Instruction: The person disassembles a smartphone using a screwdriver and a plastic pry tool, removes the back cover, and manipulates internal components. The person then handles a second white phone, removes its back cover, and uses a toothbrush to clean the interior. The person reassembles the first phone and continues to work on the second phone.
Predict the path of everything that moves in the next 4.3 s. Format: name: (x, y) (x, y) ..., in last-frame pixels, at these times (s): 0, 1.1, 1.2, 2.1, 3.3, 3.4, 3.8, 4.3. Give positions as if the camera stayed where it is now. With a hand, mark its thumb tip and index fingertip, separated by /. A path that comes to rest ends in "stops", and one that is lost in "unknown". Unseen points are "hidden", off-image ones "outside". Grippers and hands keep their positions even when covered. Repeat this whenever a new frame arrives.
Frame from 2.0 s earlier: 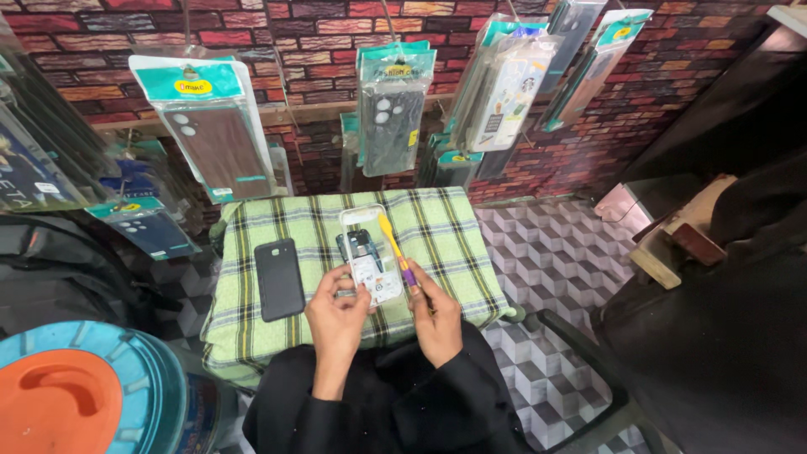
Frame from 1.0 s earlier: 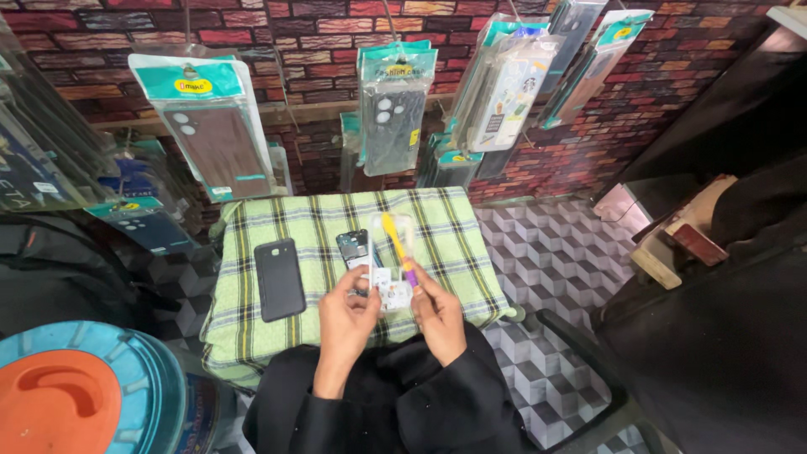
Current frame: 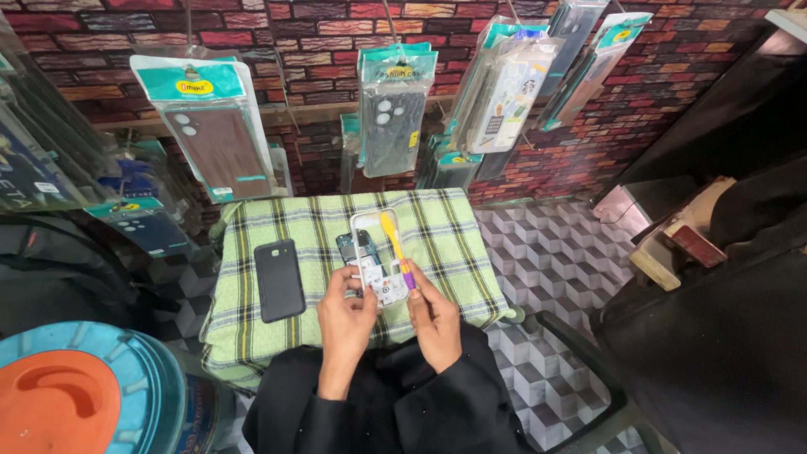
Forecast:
white phone mid-frame: (378, 259) (405, 262) (394, 268) (320, 298) (344, 305) (345, 306) (343, 339) (373, 342)
phone body with exposed blue circuit board: (359, 257) (359, 257) (359, 257) (359, 257) (363, 263) (365, 261) (384, 268) (389, 267)
yellow and purple toothbrush: (405, 267) (399, 270) (425, 257) (442, 246) (437, 251) stops
left hand: (371, 288)/(360, 271) (384, 289)/(378, 271) (369, 287)/(365, 270) (287, 276)/(295, 277) (320, 274)/(323, 276) (314, 276)/(324, 274) (340, 270)/(360, 264) (372, 281)/(385, 286)
right hand: (411, 292)/(409, 264) (410, 294)/(406, 268) (428, 283)/(427, 259) (444, 275)/(436, 259) (374, 270)/(375, 264) (380, 269)/(379, 264) (406, 290)/(398, 282) (412, 293)/(405, 284)

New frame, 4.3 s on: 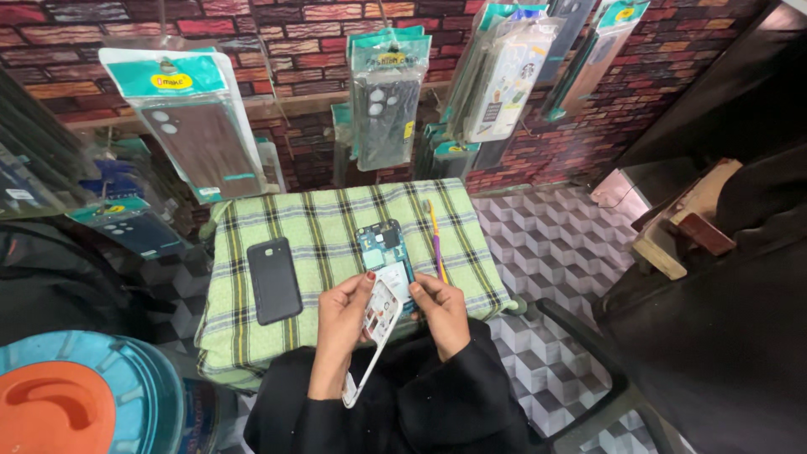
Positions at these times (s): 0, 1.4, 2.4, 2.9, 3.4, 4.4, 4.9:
white phone mid-frame: (373, 338) (344, 326) (383, 262) (374, 267) (379, 286) (390, 303) (413, 289)
phone body with exposed blue circuit board: (387, 262) (343, 258) (349, 253) (380, 276) (384, 298) (396, 316) (410, 300)
left hand: (370, 276)/(384, 281) (333, 278)/(339, 266) (350, 275)/(364, 277) (349, 281)/(361, 275) (369, 280)/(378, 276) (378, 283)/(378, 285) (398, 295)/(398, 288)
right hand: (412, 287)/(404, 278) (352, 401)/(350, 326) (379, 322)/(424, 257) (379, 326)/(407, 266) (395, 292)/(400, 260) (400, 278)/(393, 278) (448, 260)/(436, 261)

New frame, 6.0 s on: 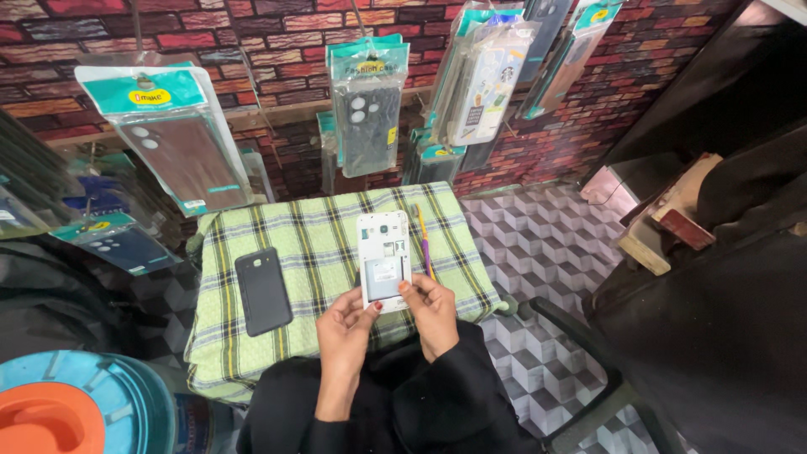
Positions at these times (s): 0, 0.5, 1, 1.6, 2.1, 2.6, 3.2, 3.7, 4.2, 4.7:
white phone mid-frame: (385, 260) (373, 261) (351, 281) (296, 288) (307, 287) (300, 288) (303, 285) (306, 283) (300, 281) (303, 277)
phone body with exposed blue circuit board: (385, 274) (374, 274) (356, 291) (301, 299) (311, 296) (305, 297) (309, 294) (311, 292) (307, 289) (314, 285)
small black and orange screwdriver: hidden hidden hidden (358, 287) (375, 250) (382, 254) (381, 248) (381, 253) (396, 245) (370, 282)
left hand: (377, 306)/(370, 288) (370, 302)/(365, 292) (338, 292)/(340, 279) (294, 298)/(290, 282) (304, 294)/(300, 281) (293, 299)/(291, 281) (302, 299)/(296, 278) (308, 297)/(298, 277) (315, 304)/(289, 276) (323, 307)/(292, 272)
right hand: (401, 285)/(396, 279) (394, 286)/(387, 281) (392, 281)/(376, 285) (379, 309)/(351, 294) (374, 260)/(373, 251) (377, 257)/(380, 251) (376, 251)/(376, 246) (376, 256)/(376, 252) (391, 245)/(391, 237) (368, 285)/(363, 277)

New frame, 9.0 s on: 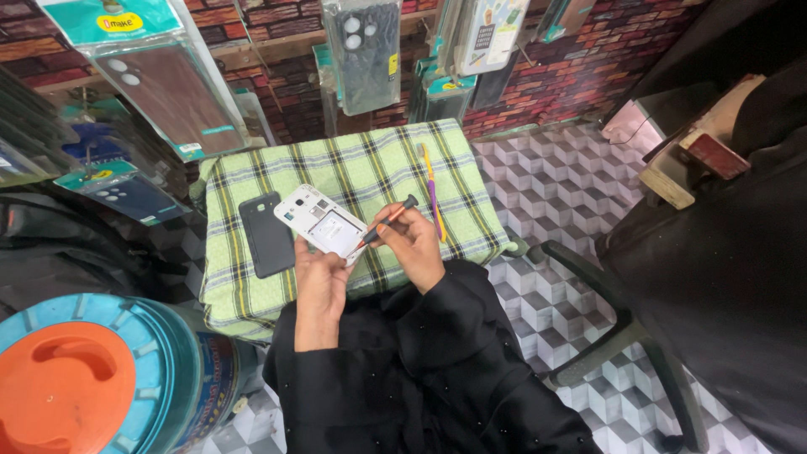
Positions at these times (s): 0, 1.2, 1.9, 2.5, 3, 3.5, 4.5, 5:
white phone mid-frame: (322, 223) (327, 224) (335, 241) stops
phone body with exposed blue circuit board: (332, 231) (336, 233) (345, 256) stops
small black and orange screwdriver: (385, 223) (374, 234) (356, 243) (356, 244) (363, 244) (365, 240) (364, 241) (353, 248)
left hand: (341, 260)/(309, 220) (339, 251)/(318, 222) (334, 247)/(335, 228) (333, 244)/(336, 230) (333, 250)/(335, 235) (332, 249)/(333, 234) (326, 251)/(338, 239) (325, 248)/(341, 234)
right hand: (380, 227)/(377, 218) (361, 250)/(386, 200) (355, 254)/(365, 215) (355, 254)/(361, 213) (357, 249)/(368, 213) (357, 250)/(373, 210) (349, 257)/(366, 211) (350, 264)/(358, 218)

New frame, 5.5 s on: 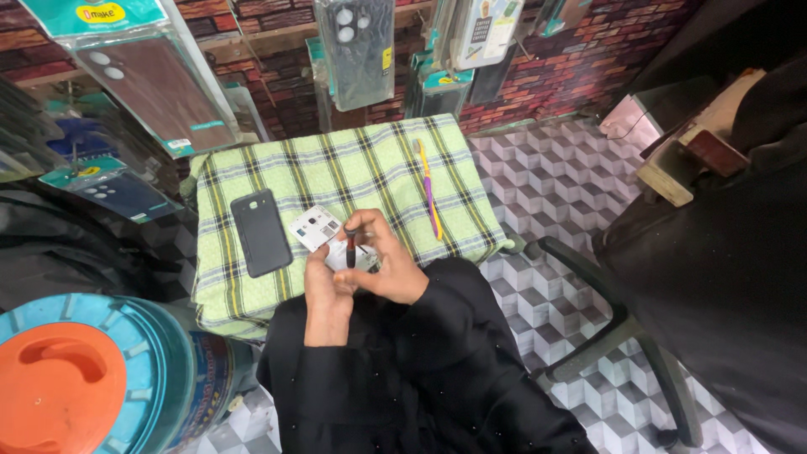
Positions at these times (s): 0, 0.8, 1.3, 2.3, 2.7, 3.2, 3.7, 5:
phone body with exposed blue circuit board: (338, 255) (339, 253) (340, 253) (340, 251) (338, 250) (346, 245) stops
small black and orange screwdriver: (351, 248) (353, 244) (355, 245) (356, 242) (354, 241) (372, 228) (385, 219) (388, 216)
left hand: (322, 246)/(338, 232) (324, 246)/(335, 231) (325, 247)/(335, 234) (326, 246)/(337, 232) (326, 247)/(327, 231) (332, 247)/(333, 229) (344, 253)/(332, 232) (346, 269)/(342, 265)
right hand: (349, 265)/(352, 223) (360, 255)/(357, 212) (369, 255)/(358, 214) (361, 252)/(359, 216) (353, 251)/(358, 214) (369, 232)/(388, 192) (379, 224)/(406, 189) (382, 223)/(410, 188)

